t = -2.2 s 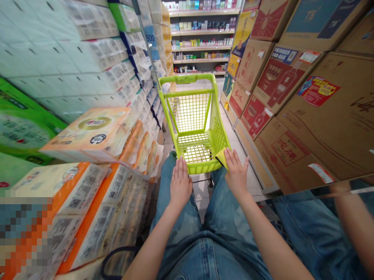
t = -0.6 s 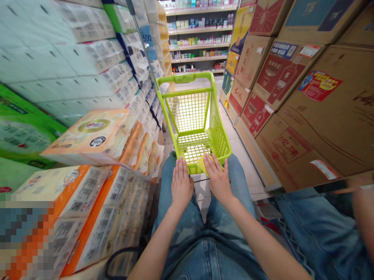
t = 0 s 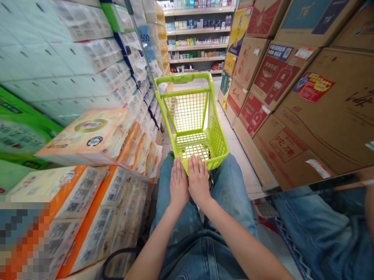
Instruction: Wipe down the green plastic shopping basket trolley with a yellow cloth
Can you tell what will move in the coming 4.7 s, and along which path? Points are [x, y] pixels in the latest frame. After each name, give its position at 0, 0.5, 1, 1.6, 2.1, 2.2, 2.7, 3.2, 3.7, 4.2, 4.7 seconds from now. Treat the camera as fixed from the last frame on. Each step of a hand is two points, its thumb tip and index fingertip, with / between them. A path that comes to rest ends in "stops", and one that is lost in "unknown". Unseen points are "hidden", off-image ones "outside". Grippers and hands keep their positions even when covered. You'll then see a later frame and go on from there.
yellow cloth: [188, 165] [220, 158] [187, 166] [218, 158] [189, 167] [196, 166] [214, 160] [199, 165] [202, 162] [214, 158] [191, 166]
right hand: [194, 174]/[190, 157] [228, 170]/[221, 150] [194, 176]/[187, 159] [225, 171]/[220, 151] [197, 175]/[189, 161] [207, 175]/[196, 159] [221, 172]/[215, 153] [209, 174]/[199, 158] [207, 172]/[201, 153] [223, 170]/[215, 151] [197, 174]/[192, 156]

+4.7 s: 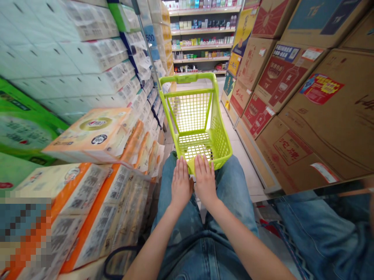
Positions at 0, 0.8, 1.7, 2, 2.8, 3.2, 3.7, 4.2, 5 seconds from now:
yellow cloth: [193, 166] [211, 161] [218, 159] [189, 166] [205, 164] [198, 167] [210, 163] [207, 164] [194, 167]
right hand: [200, 175]/[195, 156] [217, 173]/[211, 153] [224, 171]/[219, 151] [197, 175]/[191, 158] [211, 175]/[205, 156] [210, 176]/[199, 160] [217, 175]/[210, 155] [217, 174]/[207, 157] [202, 175]/[193, 160]

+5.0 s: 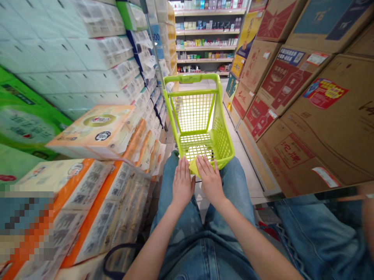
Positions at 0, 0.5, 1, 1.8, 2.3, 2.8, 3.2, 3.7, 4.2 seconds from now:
yellow cloth: [196, 166] [225, 158] [197, 166] [191, 165] [226, 159] [192, 166] [213, 163] [194, 166] [218, 161]
right hand: [204, 175]/[195, 160] [233, 171]/[226, 151] [205, 175]/[196, 158] [198, 174]/[193, 158] [235, 170]/[226, 152] [199, 174]/[192, 158] [223, 174]/[214, 156] [203, 176]/[197, 158] [228, 172]/[221, 154]

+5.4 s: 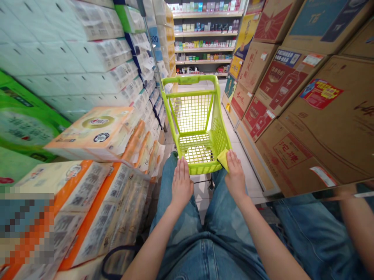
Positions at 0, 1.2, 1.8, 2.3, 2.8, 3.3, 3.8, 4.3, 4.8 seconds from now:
green plastic shopping trolley: hidden [197, 124] [196, 125] [196, 124] [196, 125] [197, 124] [197, 124] [198, 124] [202, 116]
yellow cloth: [224, 159] [194, 167] [225, 159] [190, 167] [226, 159] [190, 166] [226, 159] [225, 160] [207, 151]
right hand: [233, 172]/[228, 150] [204, 176]/[197, 158] [234, 172]/[227, 152] [198, 176]/[191, 159] [236, 171]/[227, 152] [199, 175]/[191, 158] [238, 168]/[225, 153] [236, 168]/[224, 154] [215, 157]/[206, 145]

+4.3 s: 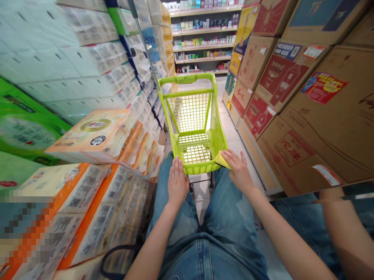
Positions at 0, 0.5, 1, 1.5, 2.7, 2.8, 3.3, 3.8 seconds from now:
green plastic shopping trolley: [193, 124] [197, 116] [199, 110] [202, 119] [199, 127] [200, 126] [207, 120] [205, 120]
yellow cloth: [221, 159] [203, 151] [174, 140] [159, 153] [150, 167] [149, 166] [155, 151] [208, 131]
left hand: [184, 175]/[180, 159] [176, 148]/[168, 138] [169, 132]/[159, 125] [157, 141]/[151, 130] [151, 149]/[144, 136] [150, 148]/[145, 135] [158, 139]/[155, 129] [166, 149]/[166, 140]
right hand: [233, 168]/[220, 154] [211, 157]/[202, 145] [177, 141]/[176, 135] [161, 156]/[162, 148] [156, 171]/[152, 160] [155, 169]/[152, 159] [159, 154]/[156, 146] [217, 138]/[208, 125]

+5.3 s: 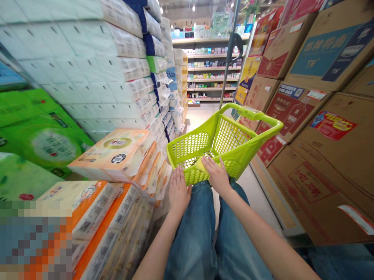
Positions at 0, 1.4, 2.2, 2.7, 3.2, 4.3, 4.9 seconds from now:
green plastic shopping trolley: [220, 145] [227, 150] stops
yellow cloth: [202, 164] [223, 163] [223, 164] [191, 174] [207, 167] [189, 174] [204, 167]
right hand: [213, 172]/[202, 159] [232, 170]/[223, 158] [232, 174]/[222, 157] [199, 180]/[190, 167] [215, 176]/[207, 160] [197, 180]/[188, 167] [210, 176]/[202, 161]

